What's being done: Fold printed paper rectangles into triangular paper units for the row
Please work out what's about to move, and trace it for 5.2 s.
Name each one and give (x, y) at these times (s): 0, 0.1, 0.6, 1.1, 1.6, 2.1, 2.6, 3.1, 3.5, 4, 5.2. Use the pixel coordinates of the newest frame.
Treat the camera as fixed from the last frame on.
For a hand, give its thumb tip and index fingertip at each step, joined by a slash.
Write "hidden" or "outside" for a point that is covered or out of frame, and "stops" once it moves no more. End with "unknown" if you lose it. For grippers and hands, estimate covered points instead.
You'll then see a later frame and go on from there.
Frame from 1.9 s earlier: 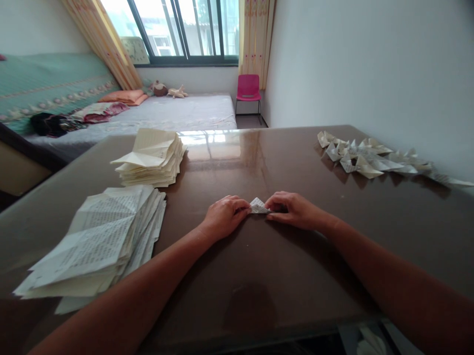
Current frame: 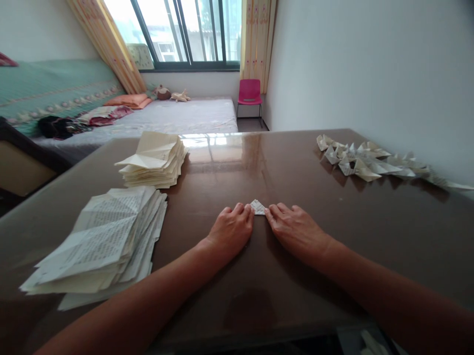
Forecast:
left hand: (248, 221)/(253, 211) (247, 221)/(251, 211) (238, 220)/(239, 216) (244, 216)/(250, 212) (240, 210)/(251, 202) (246, 205)/(242, 202) (249, 215)/(252, 203) (247, 213)/(250, 200) (251, 211)/(252, 204) (250, 215)/(254, 204) (247, 217)/(252, 214)
right hand: (276, 222)/(268, 215) (277, 223)/(270, 218) (279, 223)/(274, 223) (257, 215)/(252, 197) (257, 214)/(257, 203) (263, 207)/(258, 206) (258, 214)/(256, 209) (260, 211)/(257, 206) (256, 212)/(256, 206) (257, 211)/(260, 208) (266, 216)/(258, 214)

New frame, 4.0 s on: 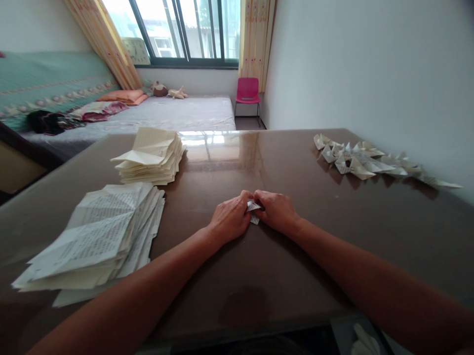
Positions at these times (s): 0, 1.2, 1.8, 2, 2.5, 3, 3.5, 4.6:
left hand: (248, 212)/(252, 202) (245, 214)/(250, 211) (244, 215)/(246, 216) (246, 216)/(245, 216) (252, 219)/(256, 216) stops
right hand: (255, 209)/(258, 205) (264, 213)/(255, 211) stops

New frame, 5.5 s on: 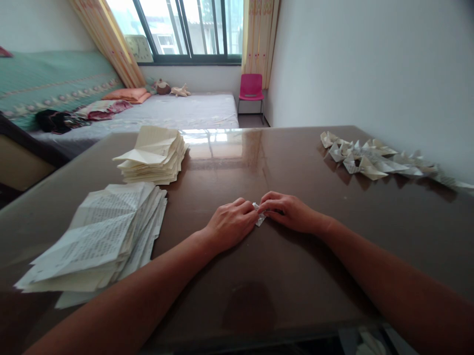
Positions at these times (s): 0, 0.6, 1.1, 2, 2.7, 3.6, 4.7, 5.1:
left hand: (257, 220)/(255, 220) (255, 222)/(253, 222) (255, 222)/(254, 222) (254, 231)/(252, 233) (255, 232)/(255, 232) (250, 215)/(253, 210) (247, 216)/(260, 206) (246, 217)/(260, 206)
right hand: (267, 214)/(259, 215) (271, 210)/(262, 211) (267, 205)/(255, 196) (266, 208)/(262, 213) (261, 212)/(261, 211) (261, 212)/(261, 208) (271, 217)/(258, 214) (270, 221)/(256, 218)

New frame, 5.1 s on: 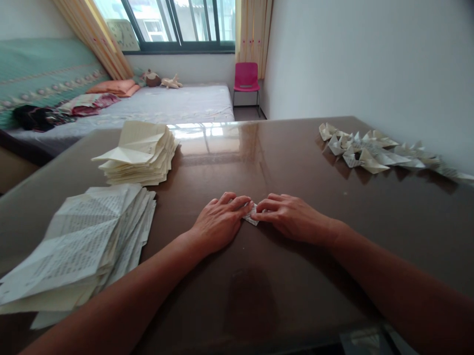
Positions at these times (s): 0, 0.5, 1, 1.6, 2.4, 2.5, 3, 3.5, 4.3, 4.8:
folded printed paper boat: (252, 215) (252, 214) (260, 219) (258, 207) (256, 208) (256, 211) (253, 200) (255, 209) (255, 201) (255, 195)
left hand: (242, 218)/(256, 206) (246, 213)/(252, 198) (253, 221)/(255, 206) (250, 213)/(252, 213) (250, 212)/(253, 211) (248, 209)/(250, 209) (237, 199)/(237, 200) (250, 214)/(254, 202) (241, 205)/(245, 205) (235, 198)/(235, 200)
right hand: (267, 222)/(252, 219) (268, 216)/(253, 216) (261, 219)/(257, 206) (262, 210)/(258, 202) (264, 209)/(260, 212) (265, 207)/(262, 211) (269, 202)/(267, 204) (265, 210)/(261, 209) (276, 204)/(275, 203) (278, 199)/(279, 198)

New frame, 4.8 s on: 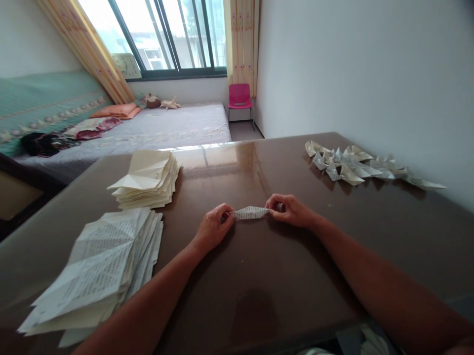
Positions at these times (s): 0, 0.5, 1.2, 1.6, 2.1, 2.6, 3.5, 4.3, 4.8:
folded printed paper boat: (251, 212) (248, 216) (241, 209) (242, 205) (242, 209) (242, 203) (235, 205) (242, 213) (241, 213)
left hand: (234, 216)/(234, 217) (234, 220)/(236, 217) (230, 214)/(231, 211) (235, 208)/(231, 206) (242, 214)/(243, 211) (241, 212)/(238, 197) (235, 206)/(236, 204) (244, 219)/(243, 216) (238, 216)/(239, 217)
right hand: (271, 214)/(272, 213) (257, 233)/(248, 198) (250, 212)/(255, 211) (249, 209)/(258, 207) (246, 215)/(248, 204) (250, 202)/(253, 205) (245, 208)/(245, 206) (246, 216)/(246, 218) (251, 214)/(251, 215)

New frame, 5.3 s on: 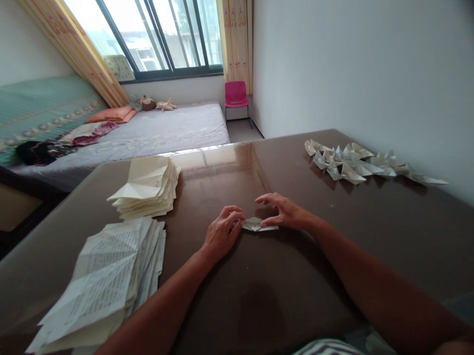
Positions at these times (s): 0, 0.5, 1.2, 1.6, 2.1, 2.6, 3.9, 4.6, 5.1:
folded printed paper boat: (257, 225) (255, 229) (249, 228) (249, 226) (251, 224) (295, 164) (328, 133) (325, 150) (325, 150)
left hand: (243, 223)/(246, 222) (247, 224)/(248, 220) (242, 223)/(246, 222) (245, 228)/(248, 223) (245, 224)/(246, 226) (240, 221)/(240, 207) (241, 220)/(244, 216) (242, 237)/(250, 229) (149, 237)/(126, 228)
right hand: (262, 223)/(257, 205) (260, 232)/(254, 226) (258, 227)/(256, 224) (253, 222)/(253, 221) (253, 223)/(252, 220) (299, 170)/(295, 168) (323, 133)/(328, 133) (272, 235)/(273, 238) (274, 235)/(275, 234)

